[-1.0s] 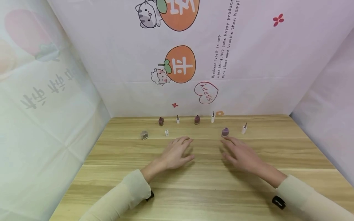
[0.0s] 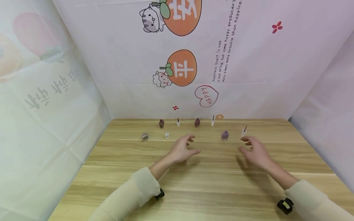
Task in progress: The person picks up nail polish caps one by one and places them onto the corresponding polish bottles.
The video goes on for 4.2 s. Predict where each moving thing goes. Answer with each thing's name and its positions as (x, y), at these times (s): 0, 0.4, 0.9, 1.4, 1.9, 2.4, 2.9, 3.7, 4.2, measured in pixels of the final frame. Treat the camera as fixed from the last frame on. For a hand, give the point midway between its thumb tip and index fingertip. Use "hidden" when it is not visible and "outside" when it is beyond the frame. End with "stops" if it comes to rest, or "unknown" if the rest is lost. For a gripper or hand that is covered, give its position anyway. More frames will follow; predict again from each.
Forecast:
left hand: (201, 143) (206, 141) (211, 138) (218, 136) (222, 134) (225, 134) (227, 134) (230, 136) (230, 137)
right hand: (244, 143) (250, 140) (254, 136) (251, 134) (249, 133) stops

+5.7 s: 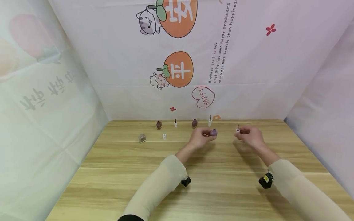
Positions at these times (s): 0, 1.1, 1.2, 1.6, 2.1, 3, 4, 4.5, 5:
purple nail polish bottle: (213, 133) (199, 137) (198, 137) (191, 138) (188, 141) (185, 144) stops
white cap with purple brush: (238, 131) (228, 133) (227, 133) (221, 134) (213, 134) (204, 136) (200, 137) (198, 139) (197, 140)
left hand: (219, 135) (204, 138) (203, 139) (196, 139) (192, 142) (189, 146) stops
right hand: (240, 132) (230, 136) (229, 136) (224, 136) (217, 136) (208, 135) (204, 137) (202, 138) (201, 139)

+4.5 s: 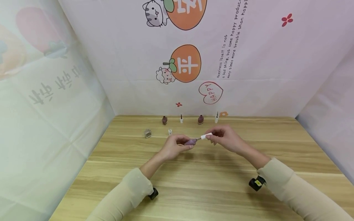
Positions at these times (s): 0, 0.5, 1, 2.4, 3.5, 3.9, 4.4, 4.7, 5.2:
white cap with purple brush: (205, 136) (204, 137) (203, 139) (201, 143) stops
right hand: (210, 136) (208, 137) (207, 138) (210, 142) (210, 141) (210, 144) stops

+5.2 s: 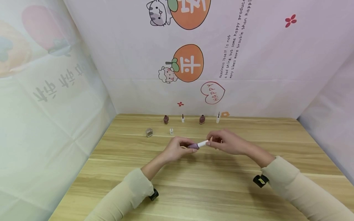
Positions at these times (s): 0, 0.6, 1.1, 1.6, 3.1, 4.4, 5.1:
purple nail polish bottle: (194, 147) (193, 147) (194, 147) (193, 147) (197, 147) (204, 145) (209, 142)
white cap with purple brush: (203, 144) (202, 144) (203, 144) (203, 144) (203, 144) (206, 138) (212, 136)
left hand: (200, 148) (200, 148) (200, 148) (200, 148) (205, 149) (209, 146) (214, 144)
right hand: (211, 144) (210, 144) (211, 144) (211, 146) (210, 143) (209, 139) (215, 137)

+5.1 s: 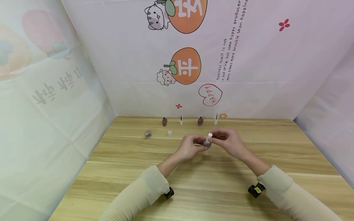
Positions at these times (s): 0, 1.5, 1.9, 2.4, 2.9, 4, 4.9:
purple nail polish bottle: (207, 143) (225, 135) (234, 134) (237, 135) (239, 137) stops
white cap with purple brush: (210, 137) (228, 129) (235, 128) (240, 130) (242, 131) stops
left hand: (212, 145) (229, 136) (237, 135) (240, 137) (242, 138) (225, 137) (208, 132)
right hand: (213, 137) (231, 128) (239, 127) (243, 128) (245, 129) (251, 134) (226, 136)

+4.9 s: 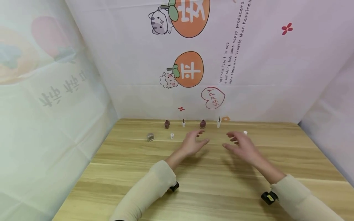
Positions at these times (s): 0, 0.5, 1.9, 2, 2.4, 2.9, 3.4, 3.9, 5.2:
left hand: (210, 135) (204, 131) (205, 124) (205, 125) (206, 125) (208, 125) (208, 125) (208, 124) (207, 130)
right hand: (228, 139) (224, 131) (223, 123) (223, 124) (221, 124) (221, 124) (221, 124) (220, 124) (221, 130)

